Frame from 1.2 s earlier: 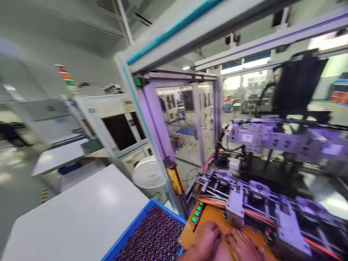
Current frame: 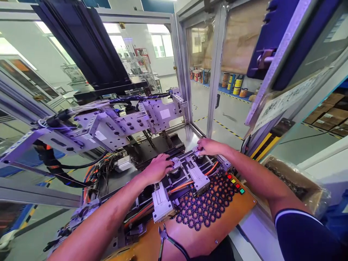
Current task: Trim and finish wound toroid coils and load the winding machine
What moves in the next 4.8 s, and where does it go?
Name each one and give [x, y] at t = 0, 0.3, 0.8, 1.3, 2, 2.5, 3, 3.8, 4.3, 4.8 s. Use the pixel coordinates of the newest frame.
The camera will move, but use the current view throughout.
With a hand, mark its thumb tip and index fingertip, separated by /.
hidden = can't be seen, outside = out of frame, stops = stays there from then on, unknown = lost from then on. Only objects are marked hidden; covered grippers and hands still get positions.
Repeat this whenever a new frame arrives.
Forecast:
red wound toroid coil: [172, 163] [171, 162] [125, 244] outside outside outside outside outside stops
red wound toroid coil: [200, 149] [200, 146] [169, 209] [154, 242] [161, 251] outside outside outside stops
left hand: [173, 168]/[174, 162] [174, 164]/[173, 165] [116, 246]/[131, 240] outside outside outside outside outside outside outside
right hand: [196, 152]/[195, 148] [192, 148]/[194, 146] [173, 209]/[166, 211] [156, 245]/[151, 244] [162, 258]/[156, 260] outside outside [182, 251]/[177, 247] [198, 240]/[195, 240] outside

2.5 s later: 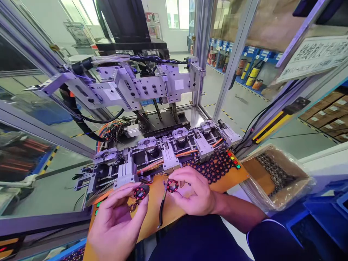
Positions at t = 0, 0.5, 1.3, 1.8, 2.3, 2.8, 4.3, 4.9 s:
red wound toroid coil: [141, 192] [144, 197] [132, 218] stops
red wound toroid coil: [172, 186] [171, 190] [141, 209] stops
black unwound ring core: hidden hidden hidden hidden [121, 237] [69, 253] [103, 154] [103, 155]
left hand: [146, 197]/[131, 189] [144, 201]/[131, 191] [125, 236]/[112, 231] [128, 233]/[126, 226] [104, 260]/[136, 211] [85, 252]/[57, 253] [117, 224]/[105, 218] [116, 224]/[107, 219]
right hand: [174, 191]/[171, 180] [171, 196]/[164, 186] [181, 196]/[178, 193] [195, 191]/[192, 192] [130, 237]/[112, 246] outside [102, 154]/[106, 157] [112, 154]/[100, 157]

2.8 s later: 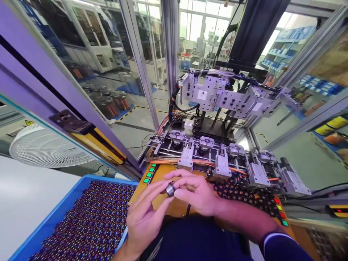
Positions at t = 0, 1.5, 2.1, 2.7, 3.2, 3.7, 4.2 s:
black unwound ring core: [170, 190] [176, 134] stops
black unwound ring core: hidden hidden hidden hidden [214, 205] [204, 194] [206, 140]
left hand: [168, 195]/[169, 185] [163, 189]/[158, 179] [162, 189]/[158, 180] [167, 190]/[160, 178] [213, 210]/[214, 197] [200, 200]/[201, 188] [166, 186]/[159, 177]
right hand: [172, 194]/[168, 195] [177, 134]/[176, 137] [185, 138]/[176, 135] [232, 201]/[228, 199] [218, 210]/[216, 208] [209, 193]/[207, 193] [208, 141]/[205, 143]

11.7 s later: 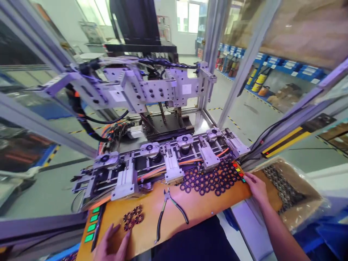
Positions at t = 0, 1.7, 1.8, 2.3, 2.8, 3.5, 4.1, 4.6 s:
red wound toroid coil: [129, 225] hidden outside outside outside outside outside outside

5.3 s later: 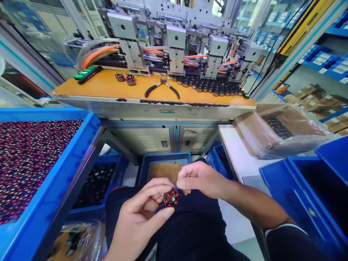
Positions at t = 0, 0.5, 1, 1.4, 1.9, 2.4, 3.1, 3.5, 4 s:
red wound toroid coil: [171, 197] [171, 198] [177, 201] [177, 201] [179, 203] [174, 202] [177, 205] [176, 209] [175, 213]
left hand: [172, 204]/[172, 192] [174, 206]/[173, 192] [178, 208]/[179, 195] [180, 207]/[176, 193] [183, 209]/[180, 195] [174, 209]/[174, 193] [177, 216]/[177, 198] [181, 220]/[180, 200] [175, 228]/[181, 202]
right hand: [171, 189]/[181, 188] [177, 195]/[184, 196] [181, 203]/[187, 200] [184, 203]/[188, 198] [183, 196]/[183, 189] [177, 191]/[184, 188] [185, 203]/[186, 203] [184, 206]/[187, 210] [186, 213]/[183, 208]

